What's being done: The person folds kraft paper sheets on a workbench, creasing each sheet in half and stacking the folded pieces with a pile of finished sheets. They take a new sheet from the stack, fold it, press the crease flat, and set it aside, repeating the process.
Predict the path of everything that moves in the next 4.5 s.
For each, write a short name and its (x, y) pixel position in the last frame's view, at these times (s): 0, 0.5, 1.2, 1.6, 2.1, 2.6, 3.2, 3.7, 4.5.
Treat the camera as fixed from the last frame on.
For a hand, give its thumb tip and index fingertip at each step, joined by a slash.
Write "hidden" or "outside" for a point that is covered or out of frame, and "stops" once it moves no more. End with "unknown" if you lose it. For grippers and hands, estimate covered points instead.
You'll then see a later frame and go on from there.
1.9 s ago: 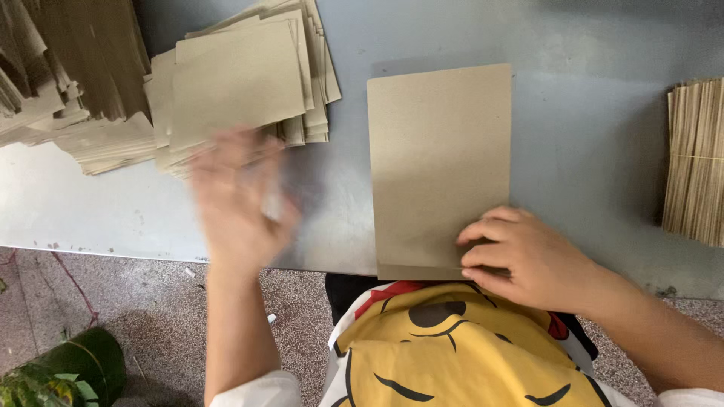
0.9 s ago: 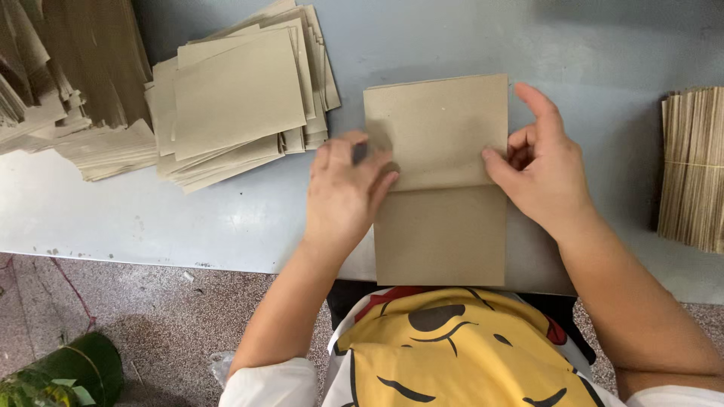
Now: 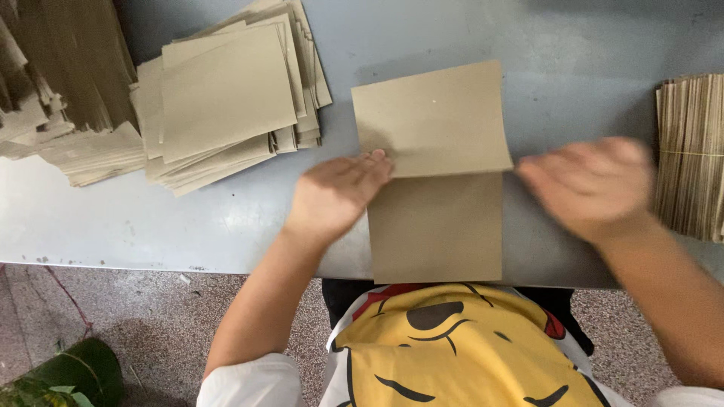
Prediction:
kraft paper sheet: (431, 122) (230, 101) (225, 104) stops
left hand: (380, 175)/(384, 160) (195, 164)/(209, 142) (410, 289)/(404, 264) (407, 292)/(404, 266) (398, 271)/(396, 252) (394, 290)/(400, 248) (394, 282)/(403, 257) (401, 275)/(394, 260) (401, 260)/(388, 247)
right hand: (526, 172)/(532, 175) (459, 289)/(451, 257) (471, 292)/(472, 258) (474, 285)/(469, 265) (478, 272)/(475, 263) (486, 293)/(467, 256) (486, 291)/(465, 257) (493, 282)/(491, 269) (467, 282)/(463, 268)

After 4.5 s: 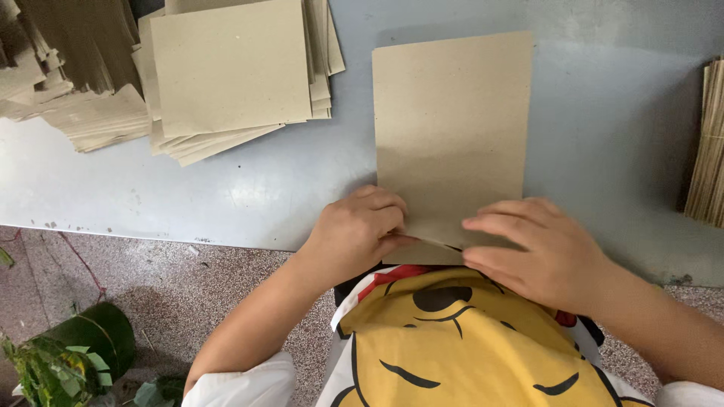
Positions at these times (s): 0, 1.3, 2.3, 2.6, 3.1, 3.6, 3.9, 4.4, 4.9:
kraft paper sheet: (451, 147) (446, 143) (442, 108) (446, 101) (440, 128) (135, 47) (227, 68) stops
kraft paper sheet: hidden hidden hidden hidden hidden (446, 158) (446, 158) (446, 131) (446, 105)
left hand: (409, 241)/(396, 227) (399, 189)/(398, 172) (409, 153)/(393, 106) (413, 153)/(409, 125) (388, 189)/(405, 167) (140, 129)/(147, 127) (243, 165)/(238, 149) (406, 172)/(367, 81) (403, 112)/(365, 61)
right hand: (475, 266)/(473, 252) (495, 220)/(500, 130) (473, 149)/(477, 129) (440, 173)/(427, 157) (451, 182)/(437, 175) (486, 264)/(490, 234) (480, 262)/(475, 240) (504, 180)/(534, 99) (495, 116)/(543, 48)

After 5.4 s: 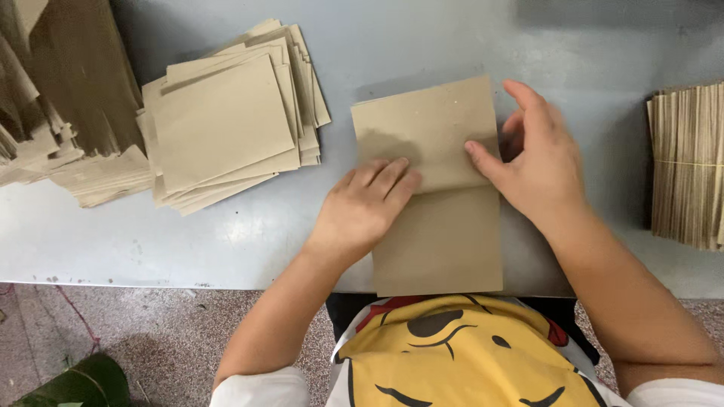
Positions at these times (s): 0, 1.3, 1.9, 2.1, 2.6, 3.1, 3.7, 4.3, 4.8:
kraft paper sheet: (427, 138) (226, 132) stops
left hand: (390, 203)/(407, 175) (276, 218)/(254, 190) (413, 310)/(410, 273) (410, 303)/(409, 272) (398, 286)/(405, 271) (392, 295)/(399, 276) (399, 265)/(401, 254) (400, 300)/(395, 288) (370, 242)/(390, 214)
right hand: (473, 148)/(508, 88) (458, 305)/(443, 265) (462, 300)/(451, 270) (459, 297)/(449, 267) (464, 298)/(446, 266) (464, 297)/(444, 263) (470, 288)/(458, 267) (474, 304)/(454, 262) (470, 265)/(451, 250)

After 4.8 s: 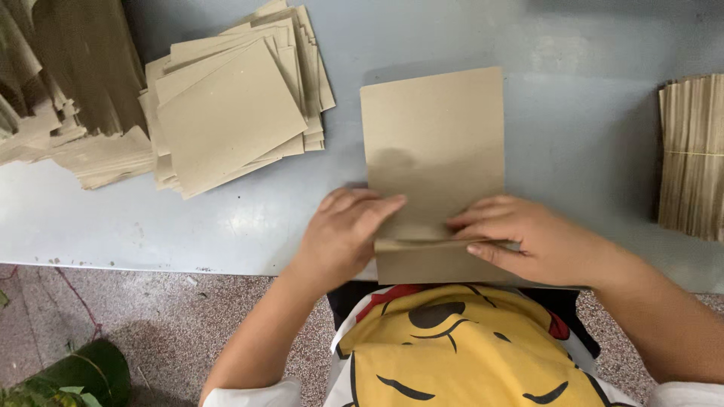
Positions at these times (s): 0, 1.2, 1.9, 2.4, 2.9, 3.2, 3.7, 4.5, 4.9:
kraft paper sheet: (434, 164) (432, 122) (32, 202) (224, 123) stops
kraft paper sheet: hidden hidden (437, 177) (437, 177) (436, 168) (446, 158) (435, 128) (435, 124) (409, 140)
left hand: (373, 232)/(393, 204) (379, 179)/(388, 155) (16, 234)/(4, 207) (346, 255)/(351, 237) (400, 265)/(398, 246) (387, 195)/(369, 160) (384, 161)/(381, 147) (382, 180)/(389, 151) (329, 197)/(339, 168)
right hand: (472, 257)/(453, 241) (429, 187)/(424, 173) (490, 244)/(486, 225) (467, 281)/(456, 243) (481, 256)/(475, 247) (497, 220)/(514, 154) (487, 163)/(494, 125) (428, 184)/(415, 166) (504, 172)/(500, 172)

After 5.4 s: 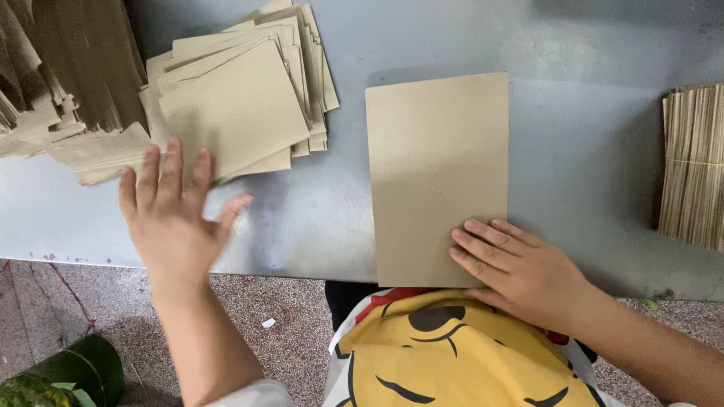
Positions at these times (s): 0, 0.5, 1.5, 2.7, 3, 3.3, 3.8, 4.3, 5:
kraft paper sheet: (439, 180) (439, 178) (440, 136) (440, 126) (453, 131) (200, 68) (238, 105) stops
kraft paper sheet: hidden hidden hidden hidden hidden (437, 179) (441, 177) (447, 154) (438, 134)
left hand: (250, 191)/(216, 159) (413, 292)/(410, 269) (385, 161)/(376, 129) (385, 175)/(397, 147) (375, 181)/(392, 144) (184, 147)/(184, 114) (410, 286)/(408, 257) (394, 192)/(351, 120) (405, 189)/(403, 158)
right hand: (470, 295)/(456, 249) (477, 293)/(454, 245) (480, 147)/(531, 79) (479, 174)/(468, 169) (538, 181)/(541, 174) (463, 287)/(452, 252) (476, 284)/(462, 253) (499, 146)/(500, 133) (465, 86)/(469, 82)

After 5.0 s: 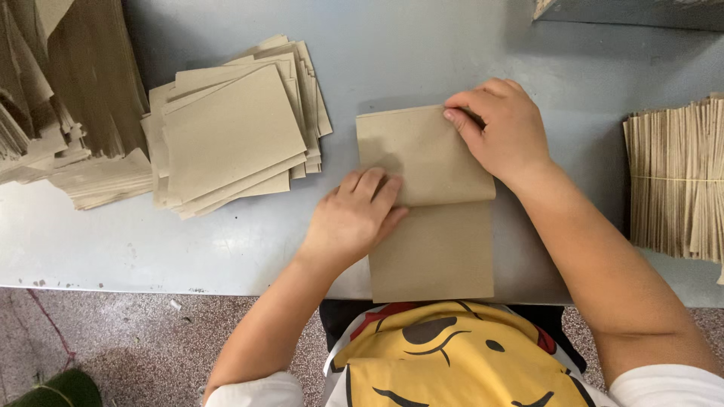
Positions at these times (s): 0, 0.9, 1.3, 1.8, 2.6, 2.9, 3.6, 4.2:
kraft paper sheet: (425, 156) (422, 155) (211, 115) (246, 142) stops
kraft paper sheet: hidden hidden (427, 200) (426, 197) (424, 197) (424, 195) (424, 161) (421, 157)
left hand: (396, 209)/(393, 179) (374, 207)/(385, 177) (182, 182)/(177, 171) (408, 307)/(401, 288) (407, 305)/(394, 294) (409, 315)/(398, 278) (385, 189)/(374, 161) (390, 204)/(368, 166)
right hand: (448, 112)/(452, 108) (465, 205)/(451, 197) (478, 302)/(475, 273) (464, 300)/(457, 273) (475, 306)/(455, 278) (474, 292)/(480, 282) (475, 184)/(503, 122) (448, 196)/(448, 181)

